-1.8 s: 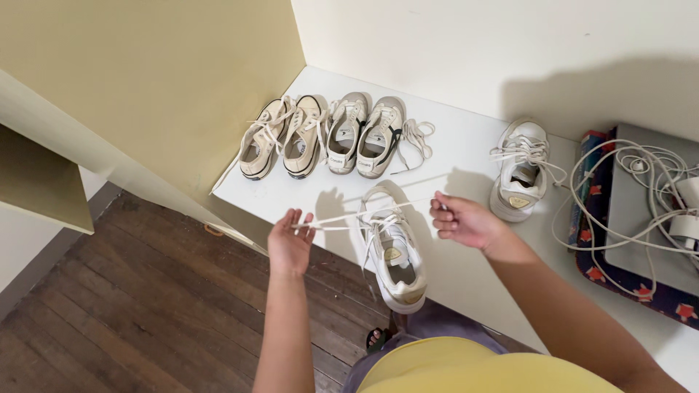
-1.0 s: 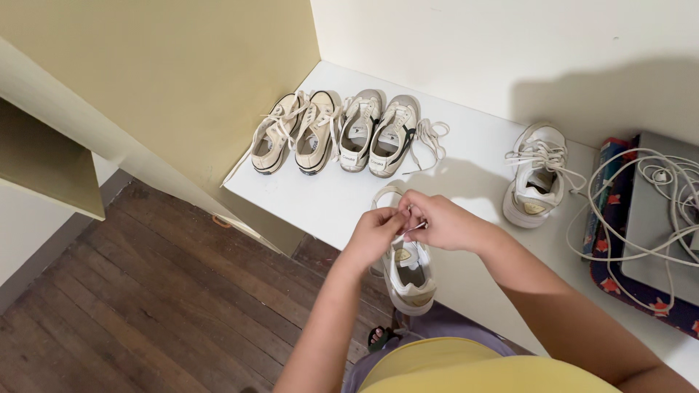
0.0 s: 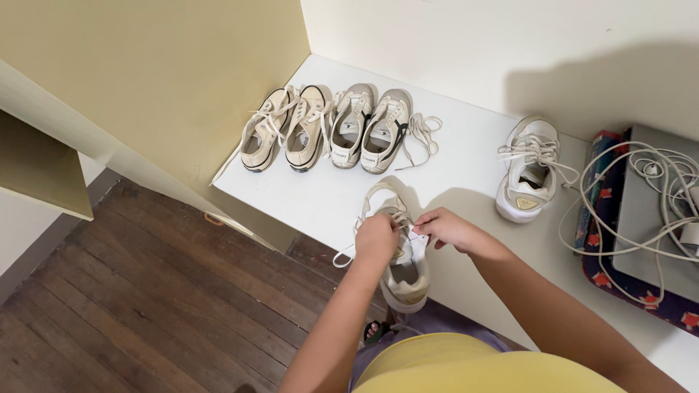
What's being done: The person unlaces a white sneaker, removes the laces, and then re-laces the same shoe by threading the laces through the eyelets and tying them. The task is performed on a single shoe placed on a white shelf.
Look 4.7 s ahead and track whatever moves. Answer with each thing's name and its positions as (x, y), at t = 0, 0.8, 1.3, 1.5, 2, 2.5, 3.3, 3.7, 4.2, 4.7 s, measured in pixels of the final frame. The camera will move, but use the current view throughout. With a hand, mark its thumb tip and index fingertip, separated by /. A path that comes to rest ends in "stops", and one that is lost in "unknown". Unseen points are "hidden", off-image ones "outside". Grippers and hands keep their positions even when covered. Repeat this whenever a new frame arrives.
white shoelace: (380, 216) (381, 220) (382, 218) (405, 218) (399, 219) (424, 204) (408, 218) (406, 219) (397, 217) (391, 226)
left hand: (397, 229)/(395, 227) (398, 230)/(396, 230) (403, 228)/(398, 218) (404, 230)/(394, 210) (400, 234)/(382, 208) (384, 237)/(362, 214) (424, 234)/(427, 229) (427, 247)/(423, 241) (348, 221)/(351, 223) (443, 283)/(445, 281)
right hand: (416, 229)/(415, 231) (413, 231)/(412, 236) (411, 216)/(409, 222) (454, 186)/(450, 185) (420, 223)/(413, 208) (537, 138)/(533, 141) (463, 186)/(450, 181) (456, 188)/(446, 178) (464, 191)/(454, 187) (423, 233)/(416, 243)

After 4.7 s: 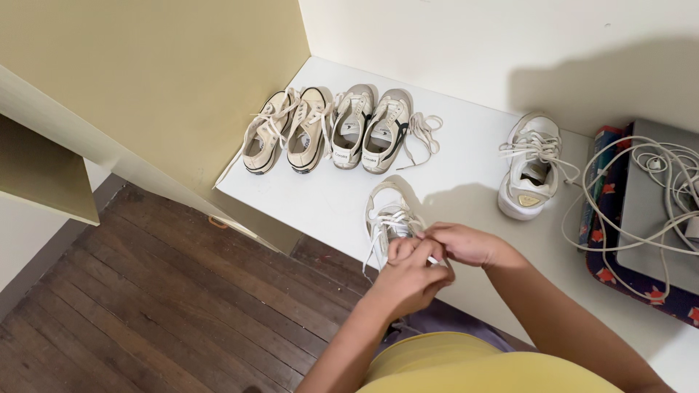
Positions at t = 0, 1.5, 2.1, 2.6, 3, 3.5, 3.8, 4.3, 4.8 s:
white shoelace: (393, 227) (388, 226) (381, 229) (371, 241) (390, 227) (387, 228) (385, 230) (387, 227) (375, 215)
left hand: (445, 284)/(447, 282) (381, 247)/(382, 239) (341, 232)/(350, 230) (240, 306)/(236, 313) (361, 242)/(359, 234) (369, 253)/(365, 253) (364, 239)/(364, 243) (376, 235)/(374, 233) (363, 203)/(375, 171)
right hand: (425, 234)/(418, 243) (394, 240)/(393, 235) (400, 239)/(395, 218) (411, 229)/(421, 202) (410, 228)/(417, 203) (413, 225)/(417, 204) (412, 226)/(414, 206) (409, 228)/(406, 212) (396, 218)/(393, 211)

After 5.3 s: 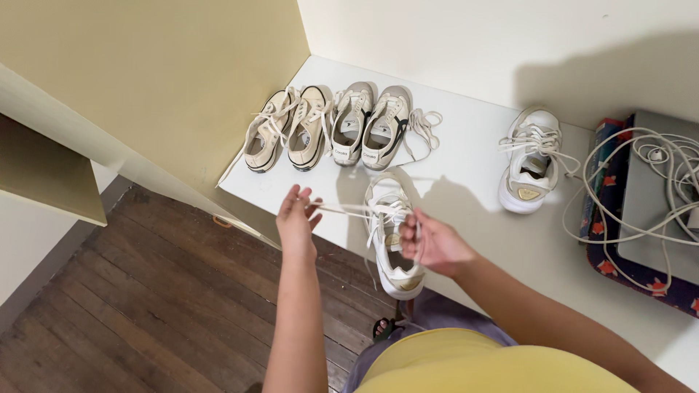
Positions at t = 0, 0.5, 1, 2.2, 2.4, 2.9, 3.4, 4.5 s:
white shoelace: (374, 215) (384, 214) (393, 211) (385, 214) (383, 213) (380, 214) (389, 215) (399, 213)
left hand: (304, 197)/(298, 184) (403, 254)/(411, 242) (382, 216)/(390, 211) (399, 220)/(395, 212) (399, 223)/(394, 217) (402, 227)/(394, 216) (405, 232)/(395, 211) (385, 239)/(360, 221)
right hand: (416, 211)/(414, 228) (411, 212)/(405, 220) (412, 217)/(411, 216) (416, 231)/(416, 227) (417, 232)/(416, 227) (419, 220)/(414, 229) (415, 214)/(413, 216) (452, 194)/(448, 192)

